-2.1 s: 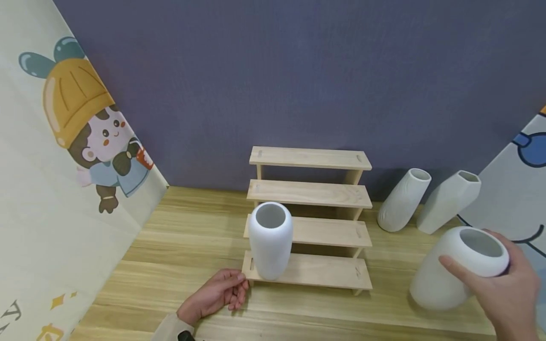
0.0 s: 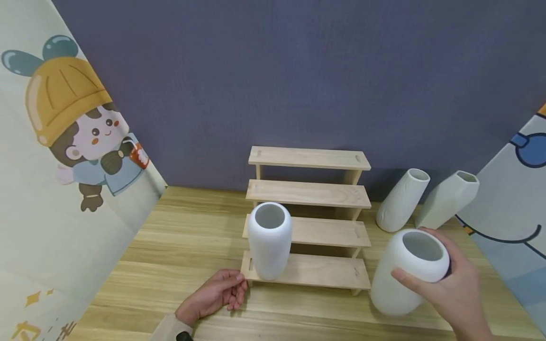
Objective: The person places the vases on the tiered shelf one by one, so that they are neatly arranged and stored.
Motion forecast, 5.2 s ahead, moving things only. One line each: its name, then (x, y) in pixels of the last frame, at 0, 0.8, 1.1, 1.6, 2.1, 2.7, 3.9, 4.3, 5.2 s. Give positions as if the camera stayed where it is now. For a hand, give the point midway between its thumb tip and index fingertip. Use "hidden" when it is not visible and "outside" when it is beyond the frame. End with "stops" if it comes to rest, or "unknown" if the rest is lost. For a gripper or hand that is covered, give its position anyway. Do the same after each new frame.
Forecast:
tall rounded white vase: (407, 272) (400, 275) (394, 275) (382, 272) (371, 265) (364, 256) (350, 229) (346, 220) (335, 207)
right hand: (415, 252) (405, 256) (398, 258) (384, 255) (371, 246) (362, 239) (351, 207) (346, 198) (334, 184)

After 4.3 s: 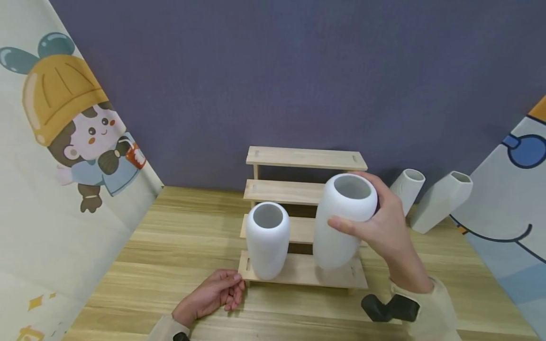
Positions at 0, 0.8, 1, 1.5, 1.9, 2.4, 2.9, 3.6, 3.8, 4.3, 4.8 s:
tall rounded white vase: (344, 220) (333, 207) (329, 206) (323, 201) (318, 200) (314, 198) (308, 196) (301, 195) (299, 195) stops
right hand: (344, 198) (333, 184) (329, 181) (322, 176) (317, 175) (312, 173) (306, 172) (298, 171) (296, 171) stops

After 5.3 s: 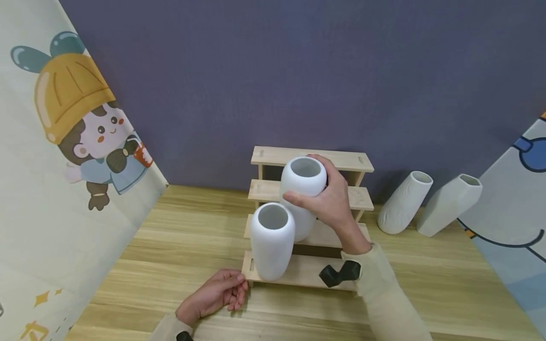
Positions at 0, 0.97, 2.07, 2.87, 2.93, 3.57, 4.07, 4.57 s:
right hand: (299, 176) (303, 178) (310, 187) (322, 197) (324, 198) (332, 220) (343, 227) (352, 234)

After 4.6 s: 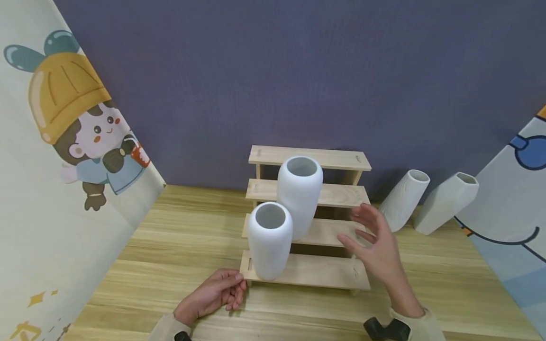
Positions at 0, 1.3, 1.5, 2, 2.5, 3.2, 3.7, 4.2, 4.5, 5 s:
right hand: (354, 221) (392, 224) (399, 224) (410, 224) (423, 224) (431, 223) (436, 219) (434, 212) (433, 206) (430, 201)

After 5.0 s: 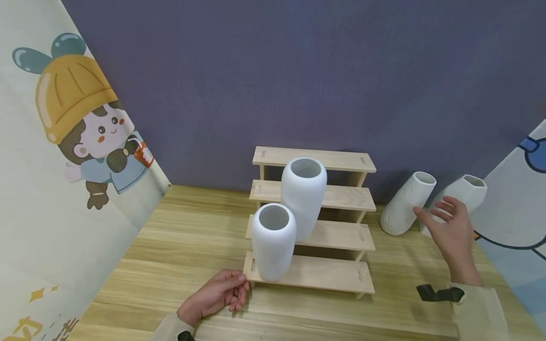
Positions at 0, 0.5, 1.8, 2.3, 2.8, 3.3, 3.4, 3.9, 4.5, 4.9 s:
right hand: (436, 203) (431, 198) (427, 193) (425, 191) (422, 189) (420, 189) stops

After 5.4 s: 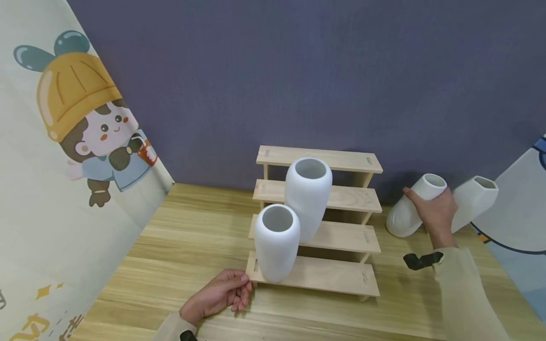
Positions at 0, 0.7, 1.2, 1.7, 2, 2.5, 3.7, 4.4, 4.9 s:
tapered textured white vase: (415, 206) (418, 209) (416, 203) (416, 200) (417, 202) (419, 204) (427, 213) (431, 219) (436, 224)
left hand: (250, 287) (250, 287) (256, 281) (260, 276) stops
right hand: (427, 189) (428, 192) (425, 186) (423, 183) (424, 185) (425, 188) (434, 198) (438, 206) (441, 212)

